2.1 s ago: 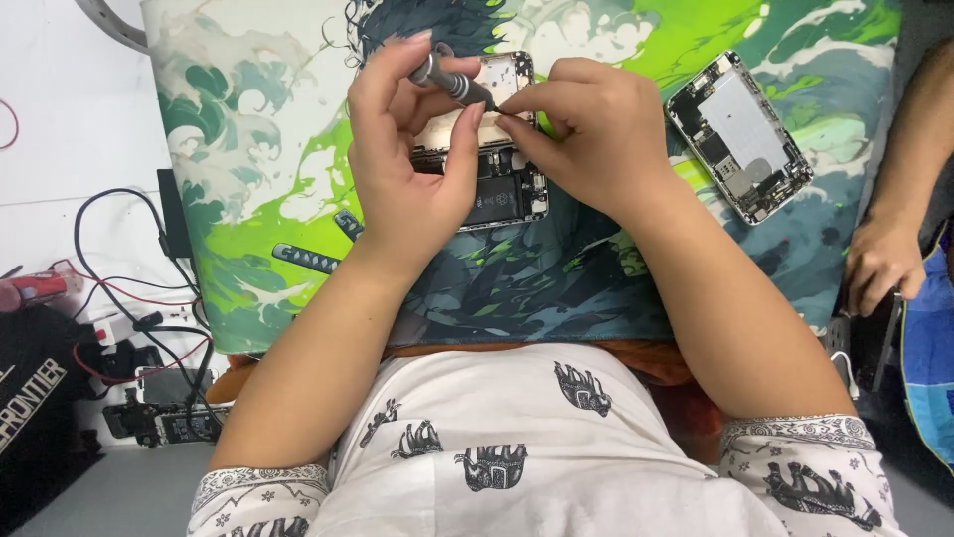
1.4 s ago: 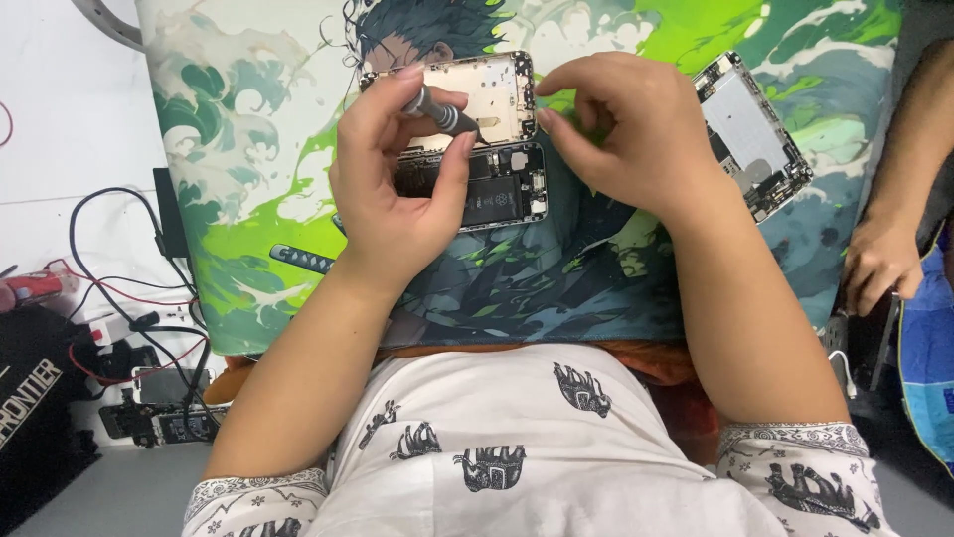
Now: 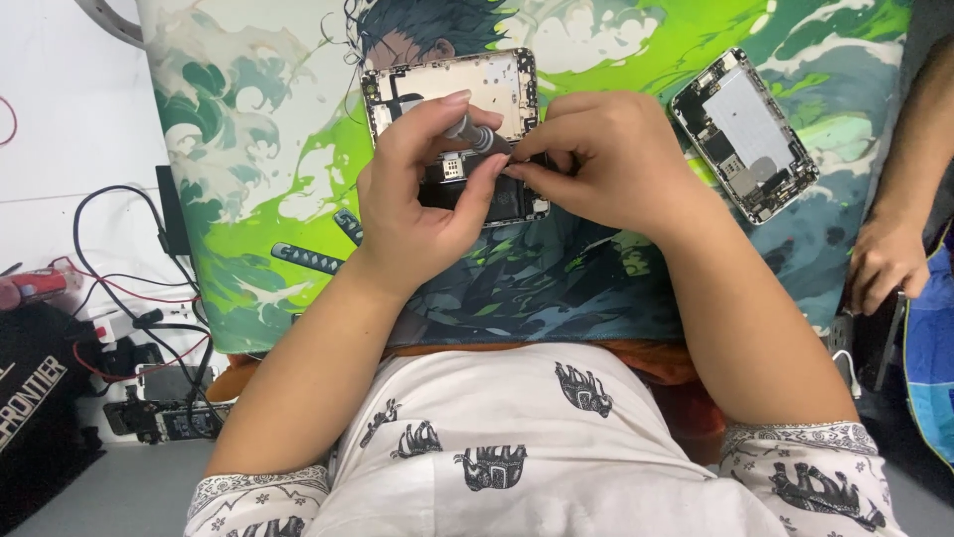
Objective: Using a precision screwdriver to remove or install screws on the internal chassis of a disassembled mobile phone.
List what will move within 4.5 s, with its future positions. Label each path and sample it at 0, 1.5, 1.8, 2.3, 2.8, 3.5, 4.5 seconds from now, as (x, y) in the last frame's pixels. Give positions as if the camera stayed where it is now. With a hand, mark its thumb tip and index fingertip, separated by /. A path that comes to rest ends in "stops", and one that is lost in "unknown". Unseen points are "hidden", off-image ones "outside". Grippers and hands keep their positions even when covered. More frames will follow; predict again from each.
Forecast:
gray precision screwdriver: (477, 136) (462, 116) (465, 118) (464, 116) (465, 117) (467, 119) (471, 123)
left hand: (498, 158)/(458, 107) (478, 138)/(451, 86) (479, 141)/(455, 89) (479, 140)/(452, 87) (480, 140)/(454, 88) (480, 140)/(458, 86) (484, 143)/(469, 96)
right hand: (511, 163)/(515, 167) (542, 150)/(565, 142) stops

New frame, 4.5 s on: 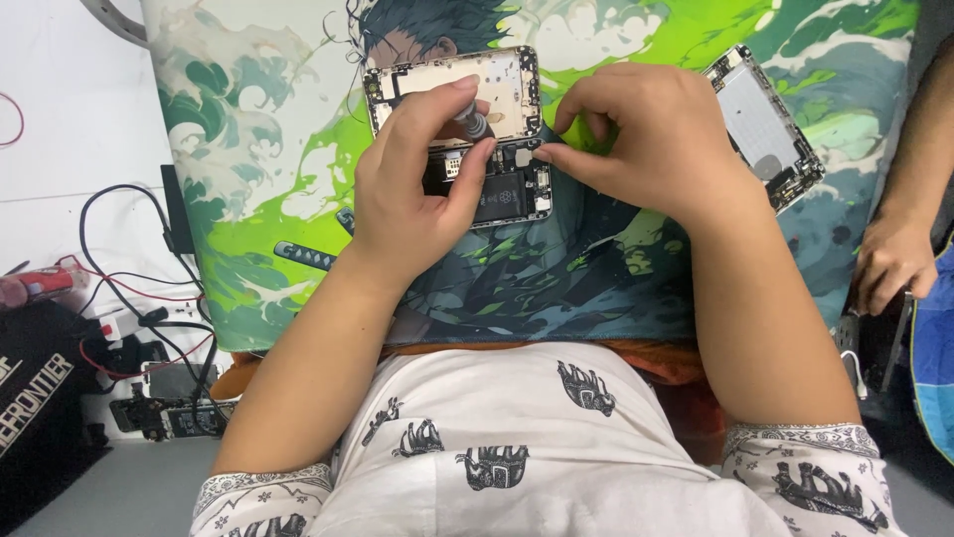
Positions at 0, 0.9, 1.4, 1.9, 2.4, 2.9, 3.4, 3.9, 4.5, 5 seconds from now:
gray precision screwdriver: (473, 121) hidden hidden hidden hidden (491, 138) (489, 136) (483, 130) stops
left hand: (486, 141)/(470, 93) (503, 140)/(480, 147) (504, 157)/(503, 142) (460, 172)/(518, 141) (477, 159)/(506, 113) (492, 149)/(497, 115) (492, 149)/(493, 114) (491, 147)/(485, 106) (487, 144)/(481, 100) (486, 143)/(480, 98)

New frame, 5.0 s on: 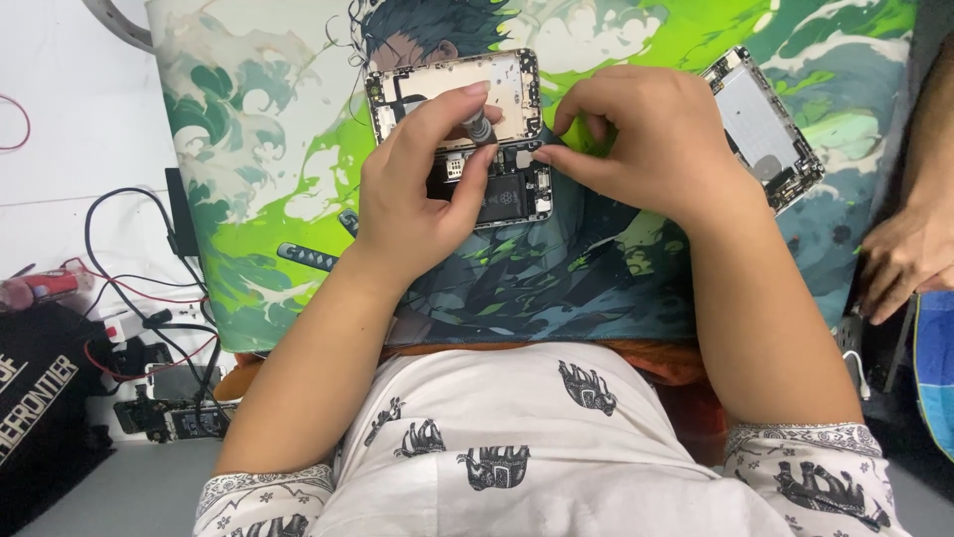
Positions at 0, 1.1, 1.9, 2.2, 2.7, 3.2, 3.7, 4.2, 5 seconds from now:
gray precision screwdriver: (479, 127) (480, 138) (487, 140) (491, 142) (482, 138) (490, 137) stops
left hand: (486, 145)/(479, 100) (501, 159)/(463, 113) (504, 160)/(471, 112) (507, 160)/(479, 117) (501, 158)/(471, 110) (505, 157)/(486, 106) (509, 160)/(497, 110) (512, 165)/(481, 122) (507, 159)/(485, 120)
right hand: (543, 149)/(566, 140) (514, 161)/(524, 164) (515, 158)/(524, 167) (516, 158)/(528, 166) (519, 171)/(520, 146) (538, 153)/(562, 148) (541, 154)/(562, 148) (517, 167)/(527, 173) (511, 173)/(515, 161)

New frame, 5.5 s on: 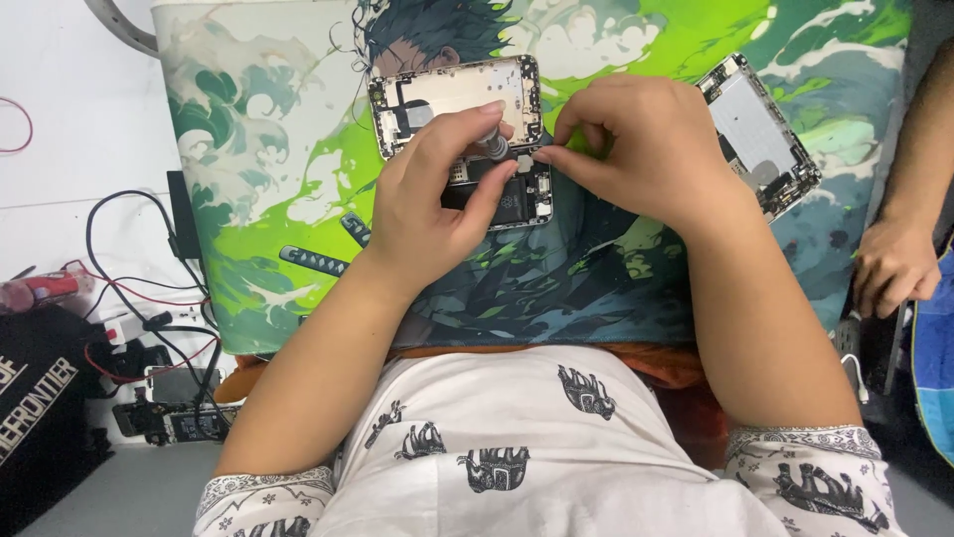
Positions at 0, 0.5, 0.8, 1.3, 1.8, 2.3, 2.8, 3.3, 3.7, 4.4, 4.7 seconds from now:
gray precision screwdriver: (495, 145) (512, 161) hidden hidden hidden hidden (444, 80) (478, 99) (494, 114) (499, 120) (504, 128)
left hand: (510, 163)/(495, 116) (514, 172)/(521, 141) (551, 182)/(548, 199) (533, 177)/(530, 191) (522, 174)/(534, 190) (502, 167)/(525, 175) (455, 104)/(414, 43) (491, 125)/(460, 66) (503, 137)/(482, 87) (507, 143)/(490, 95) (510, 145)/(503, 107)
right hand: (545, 151)/(566, 150) (545, 151)/(566, 150) (543, 151)/(566, 150) (548, 149)/(568, 150) (553, 148)/(563, 146) (554, 148)/(567, 149) (543, 153)/(566, 149) (517, 133)/(526, 127) (527, 130)/(531, 137) (531, 138)/(534, 138) (532, 139)/(530, 143)

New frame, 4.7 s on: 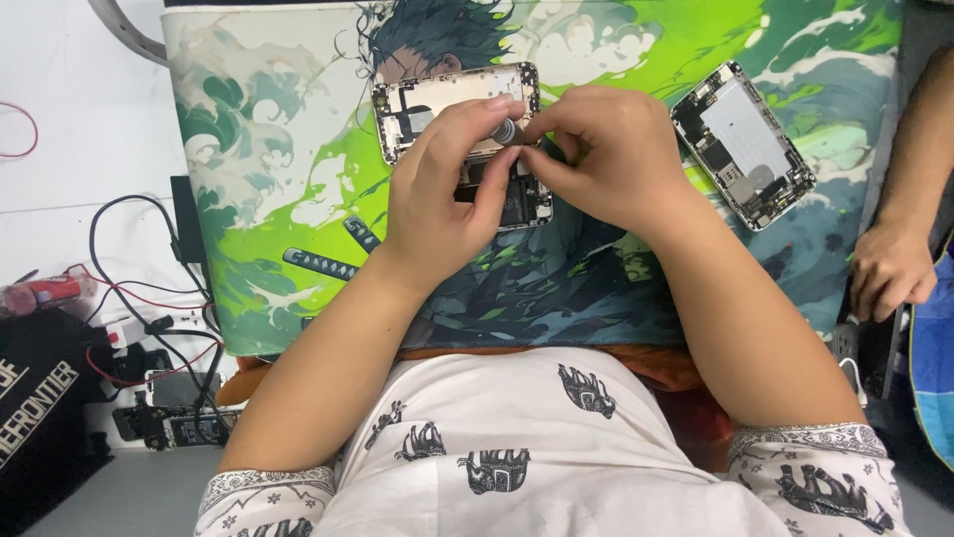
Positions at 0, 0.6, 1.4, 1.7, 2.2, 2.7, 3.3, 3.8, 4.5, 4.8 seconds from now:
gray precision screwdriver: (505, 131) (470, 128) (471, 128) (474, 130) hidden hidden (470, 124) (475, 130) (493, 145) (500, 151)
left hand: (511, 148)/(505, 111) (480, 149)/(463, 99) (480, 151)/(468, 99) (483, 153)/(471, 101) (488, 150)/(504, 160) (503, 167)/(496, 163) (481, 146)/(461, 92) (498, 156)/(452, 99) (503, 193)/(532, 171) (489, 206)/(528, 167)
right hand: (532, 144)/(530, 147) (544, 158)/(562, 155) (543, 158)/(561, 155) (542, 158)/(562, 154) (541, 156)/(562, 153) (543, 157)/(561, 153) (543, 157)/(563, 156) (515, 164)/(522, 164) (545, 157)/(563, 160) (548, 158)/(550, 157)

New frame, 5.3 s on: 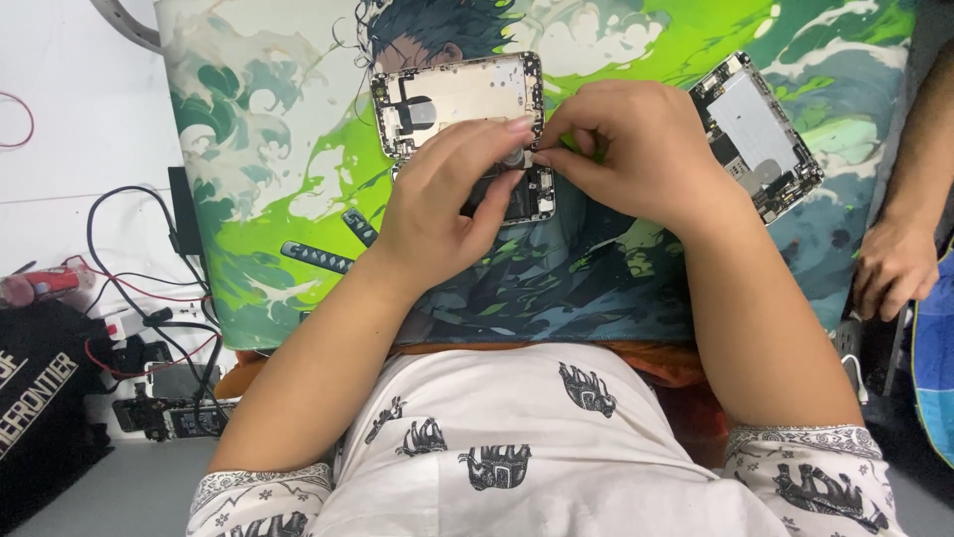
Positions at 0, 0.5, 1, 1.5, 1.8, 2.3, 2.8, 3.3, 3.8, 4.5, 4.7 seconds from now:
gray precision screwdriver: (514, 155) (473, 117) (472, 114) (474, 122) (475, 124) (481, 128) (475, 125) (469, 121) (475, 119) hidden hidden
left hand: (515, 172)/(520, 134) (485, 144)/(463, 83) (485, 143)/(464, 79) (496, 151)/(454, 87) (495, 153)/(453, 92) (500, 153)/(465, 94) (515, 167)/(530, 137) (482, 140)/(456, 84) (487, 145)/(469, 88) (524, 168)/(518, 149) (501, 151)/(506, 170)
right hand: (545, 151)/(550, 150) (544, 152)/(548, 154) (544, 154)/(548, 153) (521, 160)/(517, 152) (522, 157)/(527, 157) (526, 157)/(531, 159) (533, 159)/(559, 167) (552, 132)/(554, 137) (542, 152)/(550, 154) stops

